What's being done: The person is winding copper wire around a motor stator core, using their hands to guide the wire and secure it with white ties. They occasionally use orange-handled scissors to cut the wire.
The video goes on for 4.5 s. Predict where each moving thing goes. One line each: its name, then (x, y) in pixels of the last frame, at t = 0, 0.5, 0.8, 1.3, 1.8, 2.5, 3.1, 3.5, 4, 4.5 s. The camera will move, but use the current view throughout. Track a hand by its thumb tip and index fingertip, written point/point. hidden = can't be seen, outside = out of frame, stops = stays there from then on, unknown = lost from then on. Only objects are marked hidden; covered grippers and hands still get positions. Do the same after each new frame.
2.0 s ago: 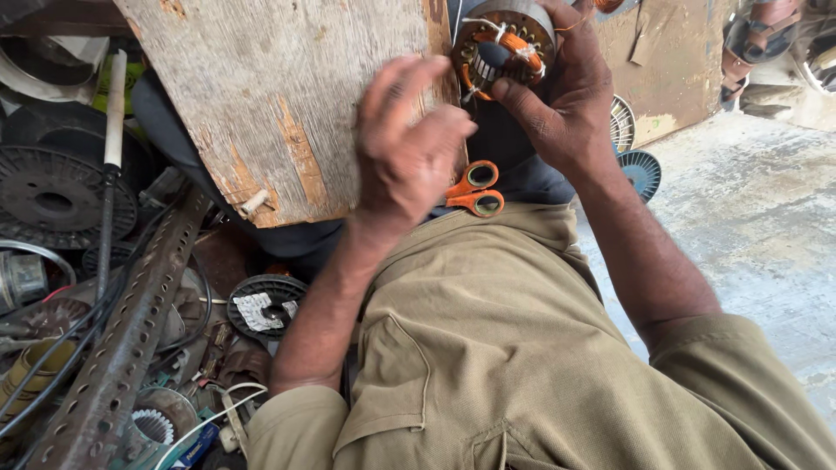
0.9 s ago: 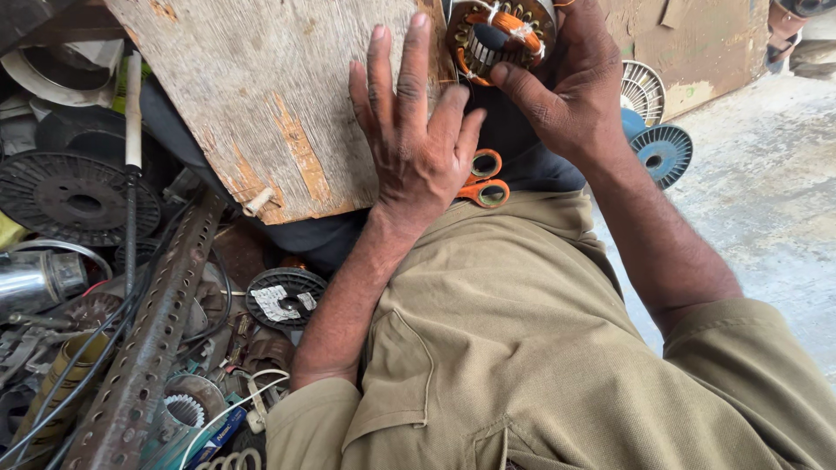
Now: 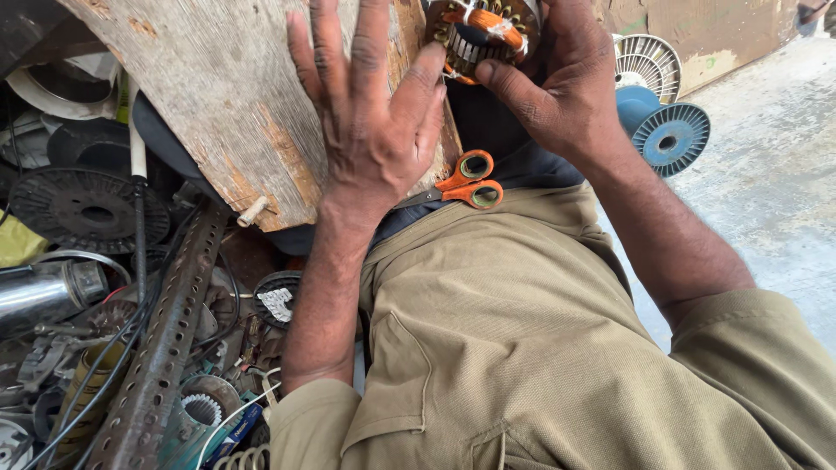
round metal motor stator core: (483, 31) (479, 34) (480, 28) (479, 41) (482, 40) (474, 41) (536, 33) (555, 62) (466, 89) (363, 122)
copper wire coil with white ties: hidden hidden hidden outside outside outside outside (649, 26) (673, 75) (574, 82)
left hand: (424, 97)/(424, 72) (464, 141)/(453, 147) (416, 87)/(412, 70) (446, 47)/outside (429, 48)/outside (433, 51)/outside (500, 39)/outside (509, 71)/outside (441, 106)/(493, 31) (337, 98)/(380, 75)
right hand: (478, 69)/(504, 5) (478, 75)/(500, 4) (479, 75)/outside (476, 93)/(516, 8) (475, 97)/(509, 1) (482, 92)/outside (524, 121)/outside (569, 103)/(569, 88) (568, 90)/(540, 50) (478, 89)/(439, 69)

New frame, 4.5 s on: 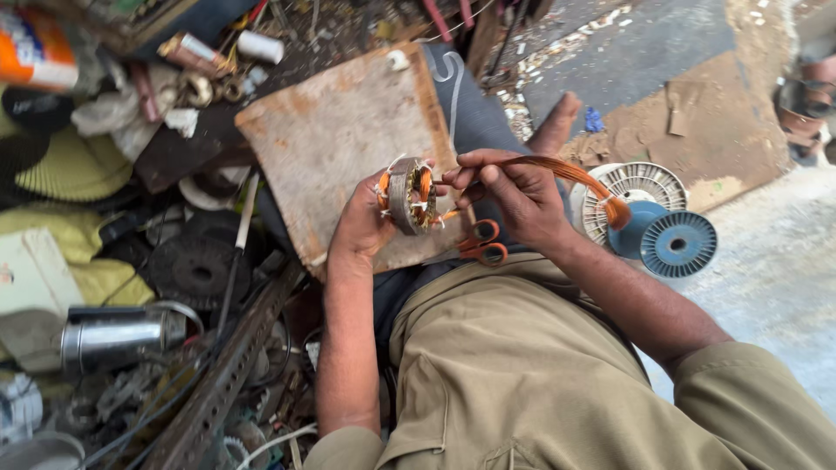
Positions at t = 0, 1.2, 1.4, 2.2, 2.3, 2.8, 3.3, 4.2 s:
round metal motor stator core: (410, 196) (405, 199) (405, 202) (393, 208) (399, 211) (398, 213) (399, 219) (409, 227)
copper wire coil with white ties: (555, 170) (520, 125) (516, 135) (495, 135) (489, 121) (452, 212) (459, 221) (479, 222)
left hand: (395, 177)/(426, 167) (375, 199)/(370, 177) (394, 211)/(378, 176) (374, 223)/(358, 185) (378, 223)/(360, 187) (366, 226)/(353, 208) (374, 235)/(364, 222) (418, 241)/(410, 231)
right hand: (489, 173)/(463, 160) (451, 143)/(434, 142) (454, 143)/(437, 121) (449, 164)/(435, 173) (448, 167)/(437, 178) (422, 223)/(415, 216) (421, 242)/(423, 233) (439, 247)/(438, 240)

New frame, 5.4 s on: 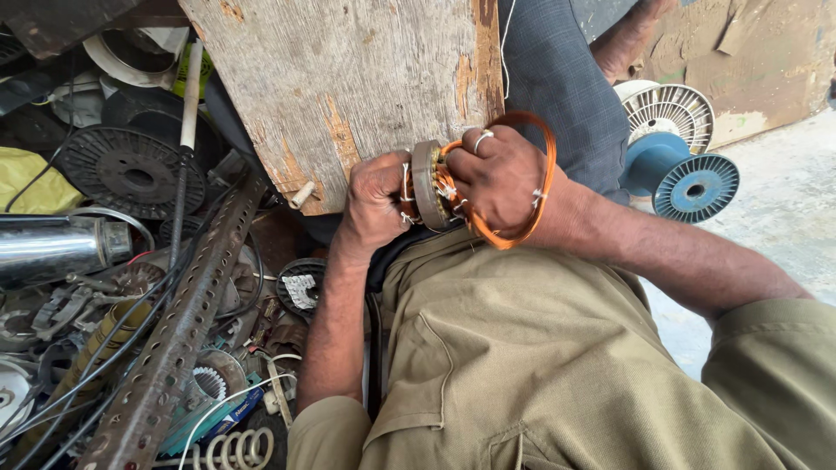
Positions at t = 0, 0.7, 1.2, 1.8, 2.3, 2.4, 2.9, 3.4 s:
round metal motor stator core: (431, 185) (422, 145) (425, 151) (429, 144) (429, 152) stops
copper wire coil with white ties: (520, 183) (531, 136) (537, 141) (536, 134) (538, 128) (542, 125) (540, 124) (536, 122)
left hand: (435, 195)/(430, 182) (429, 155)/(421, 137) (419, 157)/(418, 136) (444, 158)/(435, 127) (438, 147)/(417, 135) (437, 152)/(418, 137) (446, 165)/(419, 139) (437, 157)/(415, 140)
right hand: (472, 212)/(465, 190) (486, 157)/(460, 121) (480, 146)/(470, 120) (483, 149)/(466, 108) (482, 152)/(464, 115) (478, 150)/(465, 113) (472, 149)/(464, 114) (471, 144)/(476, 115)

